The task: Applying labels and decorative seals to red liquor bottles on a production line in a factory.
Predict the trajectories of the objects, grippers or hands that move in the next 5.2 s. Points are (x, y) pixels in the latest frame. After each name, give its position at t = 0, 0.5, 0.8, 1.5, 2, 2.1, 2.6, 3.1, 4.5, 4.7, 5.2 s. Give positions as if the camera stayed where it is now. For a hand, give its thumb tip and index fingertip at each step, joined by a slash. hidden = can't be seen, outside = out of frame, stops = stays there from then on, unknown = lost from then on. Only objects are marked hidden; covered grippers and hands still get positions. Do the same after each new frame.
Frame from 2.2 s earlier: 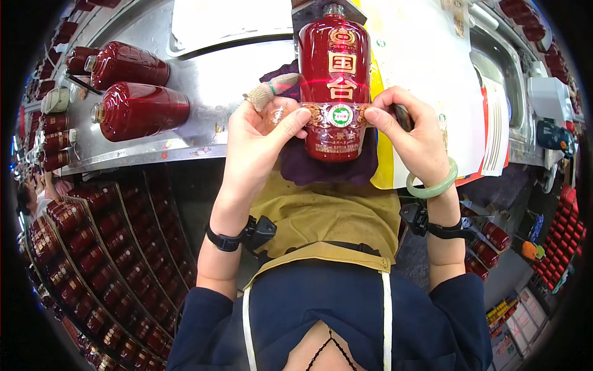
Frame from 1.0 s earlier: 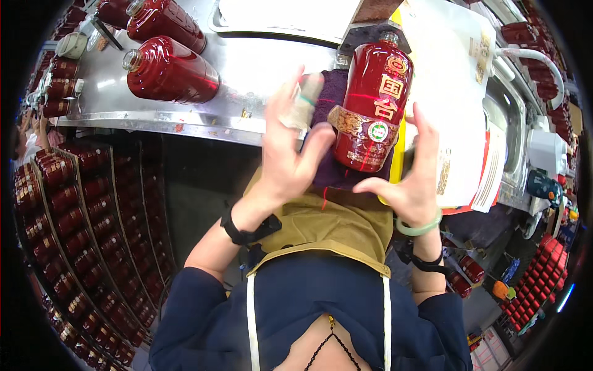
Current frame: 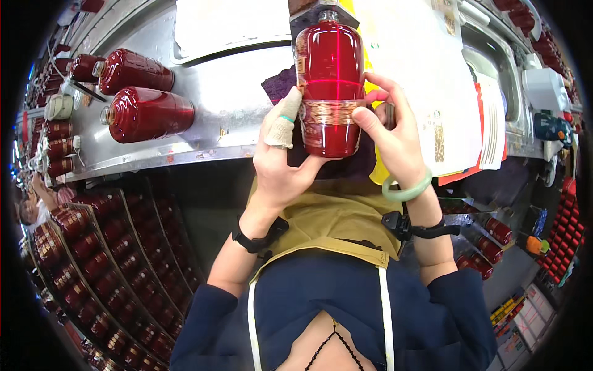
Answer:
dark green scraper card: (389, 115) (383, 120) (383, 119) (383, 103) (390, 113) (395, 110) (382, 117) (384, 118) (350, 129) (356, 128) (377, 132)
gold band label with green emblem: (331, 113) (326, 117) (326, 119) (319, 116) (327, 113) (328, 111) (330, 109) (332, 106) (332, 103) (334, 104) (331, 110)
left hand: (328, 145)/(301, 95) (319, 148)/(304, 108) (316, 147)/(302, 109) (347, 161)/(348, 109) (318, 140)/(292, 83) (330, 148)/(301, 85) (318, 121)/(292, 75) (341, 126)/(305, 71) (329, 141)/(291, 82) stops
right hand: (354, 111)/(368, 79) (347, 118)/(354, 85) (346, 117)/(353, 85) (393, 95)/(394, 74) (393, 102)/(389, 88) (399, 101)/(395, 86) (345, 126)/(354, 91) (346, 130)/(355, 89) (362, 161)/(347, 146) (361, 168)/(349, 154) (380, 123)/(388, 103)

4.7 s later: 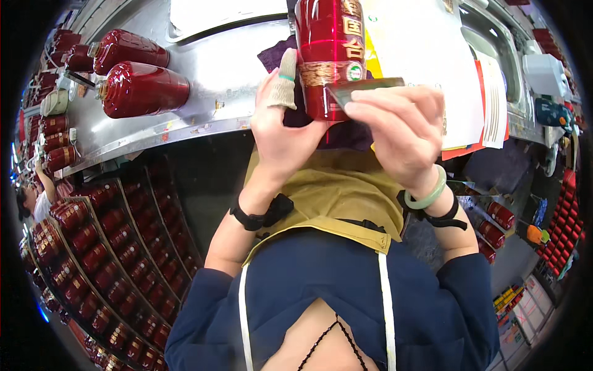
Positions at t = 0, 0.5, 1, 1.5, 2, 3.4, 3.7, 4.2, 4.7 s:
dark green scraper card: (357, 92) (378, 100) (367, 98) (380, 61) hidden (379, 28) outside (335, 69) (399, 87)
gold band label with green emblem: (334, 73) (330, 80) (336, 82) (349, 80) hidden (333, 79) (330, 81) (312, 82) (329, 79)
left hand: (330, 110)/(291, 53) (331, 114)/(291, 53) (330, 114)/(317, 72) (337, 116)/(320, 58) (342, 116)/(286, 54) (336, 113)/(290, 45) (332, 113)/(291, 50) (323, 115)/(292, 57) (317, 116)/(320, 100)
right hand: (363, 134)/(351, 117) (381, 91)/(388, 72) (369, 87)/(374, 69) (381, 57)/(377, 39) (357, 83)/(337, 70) (370, 51)/(367, 37) (346, 14)/outside (358, 93)/(349, 83) (393, 88)/(405, 68)

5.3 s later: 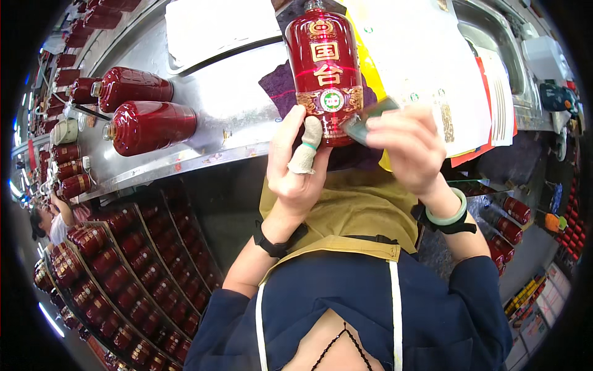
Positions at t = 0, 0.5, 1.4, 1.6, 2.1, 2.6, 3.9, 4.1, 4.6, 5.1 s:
dark green scraper card: (367, 121) (318, 117) (335, 105) (325, 133) (409, 82) (381, 99) (386, 97) (384, 99) (362, 123) (333, 155)
gold band label with green emblem: (331, 100) (324, 101) (319, 101) (332, 102) (341, 103) (331, 105) (335, 107) (328, 109) (317, 110) (327, 108)
left hand: (323, 141)/(319, 118) (341, 134)/(292, 89) (328, 136)/(298, 81) (330, 135)/(301, 84) (340, 142)/(316, 85) (335, 101)/(295, 61) (328, 137)/(303, 91) (328, 137)/(298, 93) (348, 149)/(341, 97) (326, 134)/(294, 87)
right hand: (382, 135)/(373, 133) (337, 131)/(326, 113) (362, 113)/(349, 105) (355, 130)/(340, 124) (401, 90)/(405, 74) (342, 101)/(363, 92) (355, 92)/(365, 88) (347, 98)/(361, 89) (366, 94)/(363, 84) (367, 158)/(352, 141)

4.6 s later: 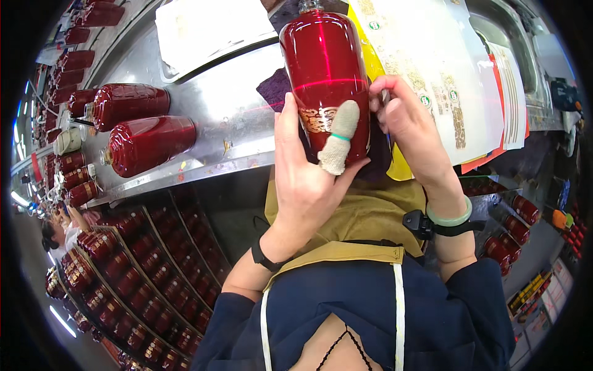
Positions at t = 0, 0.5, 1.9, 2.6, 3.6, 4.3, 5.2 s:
dark green scraper card: (367, 136) (335, 174) (333, 172) (356, 118) (368, 105) (335, 63) (326, 22)
gold band label with green emblem: (319, 119) (329, 116) (332, 113) (323, 113) (326, 114) (348, 111) (334, 112)
left hand: (353, 158)/(344, 107) (330, 142)/(293, 94) (333, 143)/(293, 95) (334, 141)/(295, 94) (330, 144)/(290, 93) (341, 144)/(280, 96) (327, 144)/(291, 94)
right hand: (372, 103)/(369, 89) (372, 175)/(355, 161) (372, 166)/(352, 160) (375, 150)/(357, 142) (375, 154)/(358, 143) (365, 105)/(345, 88) (361, 40)/(347, 33)

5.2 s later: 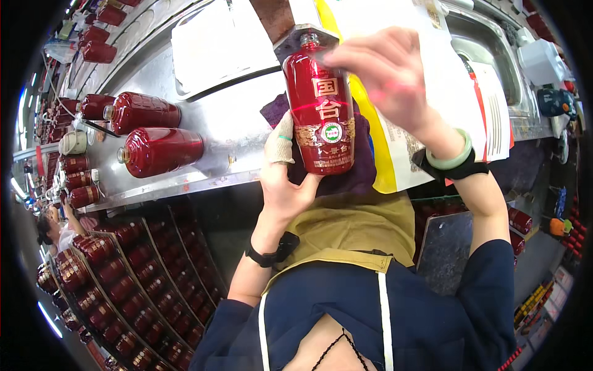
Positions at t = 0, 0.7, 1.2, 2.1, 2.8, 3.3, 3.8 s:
dark green scraper card: (321, 56) (324, 189) (377, 122) hidden hidden hidden (388, 171)
thin gold strip: hidden hidden hidden (492, 111) (501, 102) (464, 101) (337, 161)
left hand: (321, 162)/(291, 116) (319, 160)/(291, 114) (318, 162)/(311, 145) (319, 161)/(302, 117) (319, 158)/(300, 117) (333, 158)/(292, 117) (332, 169)/(289, 118)
right hand: (348, 70)/(337, 65) (344, 187)/(332, 188) (374, 117)/(380, 96) (489, 79)/(492, 84) (513, 70)/(510, 70) (470, 106)/(468, 106) (349, 171)/(353, 169)

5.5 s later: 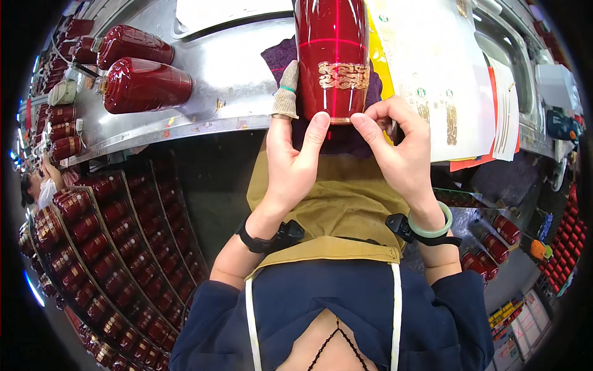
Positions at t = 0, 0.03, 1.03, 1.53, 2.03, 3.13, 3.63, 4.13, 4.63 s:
dark green scraper card: (393, 131) (393, 131) (393, 131) (410, 129) (411, 128) (418, 139) stops
thin gold strip: (340, 120) (340, 120) (341, 120) (344, 119) (349, 119) stops
left hand: (324, 114)/(294, 68) (324, 114)/(294, 68) (321, 123)/(324, 111) (310, 117)/(309, 106) (331, 123)/(336, 105) (321, 116)/(296, 70) unknown
right hand: (356, 119)/(367, 123) (355, 119)/(367, 123) (355, 118)/(368, 122) (371, 123)/(380, 123) (373, 122)/(380, 122) (377, 130)/(378, 127) (379, 127)/(380, 127) stops

